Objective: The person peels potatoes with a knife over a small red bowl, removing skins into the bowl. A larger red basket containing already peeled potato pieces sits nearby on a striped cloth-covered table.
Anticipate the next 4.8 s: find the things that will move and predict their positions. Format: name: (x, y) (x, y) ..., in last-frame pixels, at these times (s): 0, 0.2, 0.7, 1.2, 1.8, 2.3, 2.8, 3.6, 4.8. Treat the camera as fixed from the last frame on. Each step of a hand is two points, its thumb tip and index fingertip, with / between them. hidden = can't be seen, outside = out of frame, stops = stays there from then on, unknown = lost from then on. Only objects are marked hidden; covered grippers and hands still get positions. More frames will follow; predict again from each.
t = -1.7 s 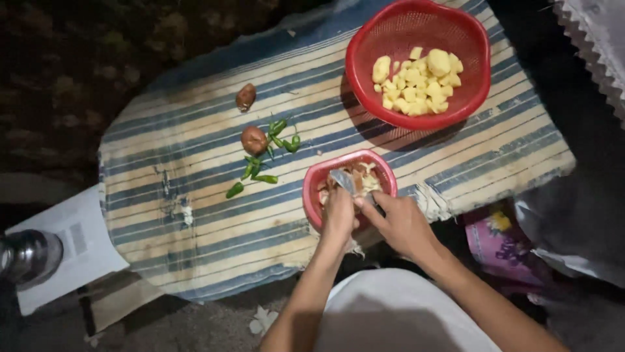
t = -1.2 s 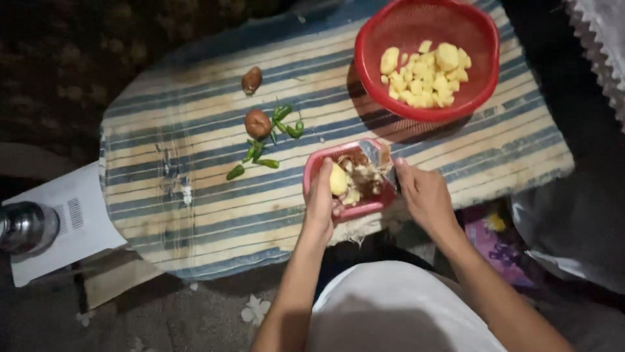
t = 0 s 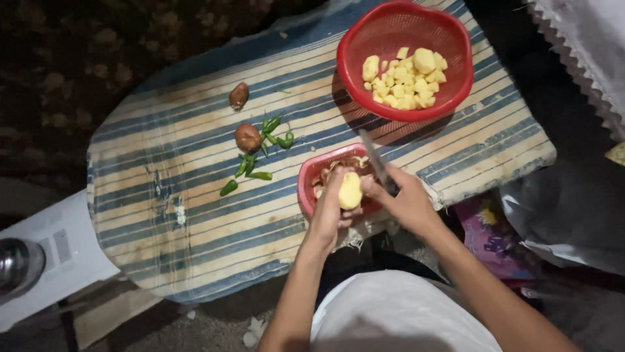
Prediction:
kitchen knife with black handle: (379, 166) (378, 164) (437, 83) (375, 105) (348, 97) (342, 86) (353, 102) (361, 133) (369, 131)
peeled yellow potato: (350, 191) (363, 182) (405, 72) (402, 67) stops
oblong brown potato: (238, 96) (238, 96) (238, 96) (238, 96) (238, 96) (233, 91) (249, 90) (319, 117) (347, 133)
left hand: (337, 171)/(356, 175) (348, 159)/(368, 161) (327, 161)/(334, 163) (300, 154)/(311, 155) (259, 128)/(264, 129) (250, 108)/(231, 93) (259, 94)/(260, 95) (317, 121)/(307, 107) (336, 138)/(346, 120)
right hand: (364, 185)/(371, 167) (371, 180)/(363, 184) (416, 81)/(416, 80) (364, 106)/(360, 105) (336, 98)/(332, 95) (332, 88)/(329, 85) (345, 104)/(341, 106) (357, 138)/(358, 143) (348, 142)/(365, 136)

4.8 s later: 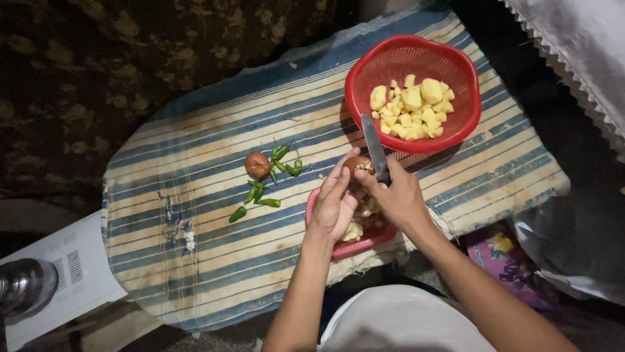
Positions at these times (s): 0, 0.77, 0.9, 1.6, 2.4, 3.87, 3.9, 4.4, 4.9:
kitchen knife with black handle: (379, 161) (381, 163) (381, 161) (379, 159) (364, 173) (367, 179) (368, 180) (373, 178) (372, 174)
oblong brown potato: (358, 167) (365, 164) (364, 165) (361, 166) (349, 182) (357, 186) stops
left hand: (346, 168)/(356, 150) (356, 169)/(363, 151) (357, 169)/(361, 151) (367, 169)/(359, 150) (331, 168)/(347, 170) (345, 168)/(362, 182) (345, 168)/(362, 183) (345, 168)/(356, 175) (345, 168)/(356, 177)
right hand: (358, 172)/(375, 166) (369, 170)/(370, 166) (368, 169)/(376, 170) (374, 164)/(379, 165) (347, 201)/(366, 170) (355, 195)/(376, 179) (355, 194)/(376, 180) (363, 185)/(376, 170) (357, 189)/(377, 172)

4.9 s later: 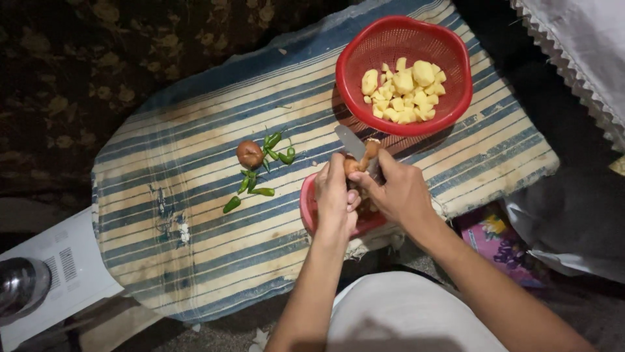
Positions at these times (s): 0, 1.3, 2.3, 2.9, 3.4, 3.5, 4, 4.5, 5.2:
kitchen knife with black handle: (365, 159) (370, 144) (364, 155) (355, 163) (353, 167) (352, 168) (349, 172) (365, 182) (355, 185)
oblong brown potato: (352, 167) (352, 157) (349, 167) (345, 170) (345, 172) (346, 172) (328, 162) (324, 171) (321, 177)
left hand: (338, 154)/(349, 163) (357, 164)/(337, 138) (333, 150)/(353, 160) (325, 157)/(345, 162) (326, 161)/(346, 168) (327, 163)/(345, 165) (309, 156)/(330, 148) (309, 159)/(330, 170) (307, 163)/(327, 180)
right hand: (350, 174)/(370, 157) (363, 159)/(375, 164) (359, 169)/(365, 169) (350, 175)/(355, 165) (348, 180)/(363, 180) (349, 180)/(359, 177) (353, 182)/(355, 198) (365, 160)/(359, 191) (363, 161)/(354, 198)

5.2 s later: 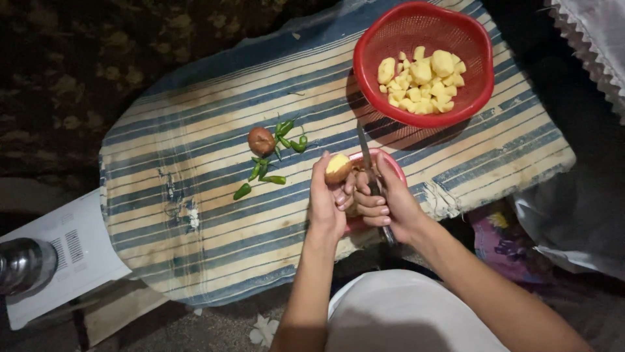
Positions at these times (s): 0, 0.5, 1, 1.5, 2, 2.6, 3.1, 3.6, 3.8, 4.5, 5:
kitchen knife with black handle: (373, 178) (353, 174) (346, 181) (388, 160) (421, 158) (447, 172) (450, 176) (437, 174) (436, 171) (414, 180) (415, 163)
oblong brown potato: (338, 169) (323, 181) (327, 185) (372, 168) (412, 167) (437, 186) (438, 187) (426, 181) (428, 182) (404, 181) (389, 180)
left hand: (324, 154)/(344, 172) (313, 168)/(328, 173) (320, 173)/(340, 174) (361, 154)/(376, 155) (392, 157)/(406, 151) (428, 162)/(437, 159) (425, 165)/(437, 167) (410, 170)/(414, 177) (411, 176)/(413, 179) (395, 179)/(393, 183) (378, 175)/(384, 169)
right hand: (381, 155)/(371, 192) (339, 186)/(347, 170) (328, 194)/(348, 191) (377, 177)/(395, 167) (419, 173)/(431, 169) (442, 199)/(446, 184) (447, 197)/(446, 194) (440, 189)/(437, 185) (434, 193)/(436, 182) (421, 189)/(419, 200) (426, 166)/(424, 133)

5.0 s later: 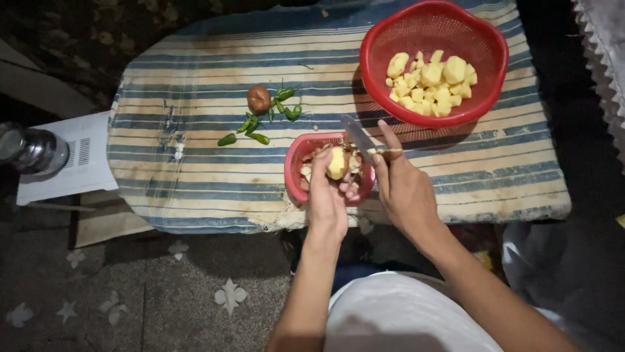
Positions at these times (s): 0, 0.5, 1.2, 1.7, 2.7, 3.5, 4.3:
kitchen knife with black handle: (369, 154) (375, 146) (336, 131) (304, 128) (298, 139) (302, 148) (307, 147)
oblong brown potato: (337, 162) (330, 157) (314, 146) (287, 142) (284, 154) (293, 162) (301, 157)
left hand: (325, 153)/(336, 151) (317, 142)/(343, 153) (304, 128)/(318, 145) (282, 120)/(299, 135) (271, 132)/(290, 134) (281, 138)/(299, 145) (294, 133)/(312, 149)
right hand: (377, 158)/(386, 127) (368, 158)/(379, 150) (326, 142)/(338, 138) (286, 145)/(307, 130) (276, 162)/(303, 150) (292, 165)/(306, 158) (297, 164)/(309, 160)

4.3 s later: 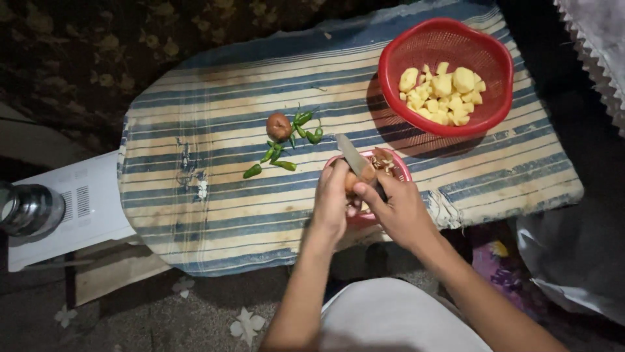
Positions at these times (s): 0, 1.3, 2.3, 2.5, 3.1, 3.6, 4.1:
kitchen knife with black handle: (362, 170) (366, 170) (355, 183) (376, 164) (381, 162) (386, 162) (376, 167)
oblong brown potato: (354, 180) (361, 175) (352, 169) (344, 167) (355, 175) (364, 178) (360, 184)
left hand: (346, 157)/(364, 171) (350, 154)/(366, 157) (336, 153)/(352, 155) (337, 144)/(351, 160) (349, 158)/(359, 174) (361, 162)/(368, 174) (357, 163)/(370, 174)
right hand: (357, 188)/(362, 182) (357, 193)/(368, 181) (352, 196)/(365, 177) (376, 177)/(382, 170) (362, 181)/(381, 155) (366, 186)/(384, 163) (364, 189)/(378, 172)

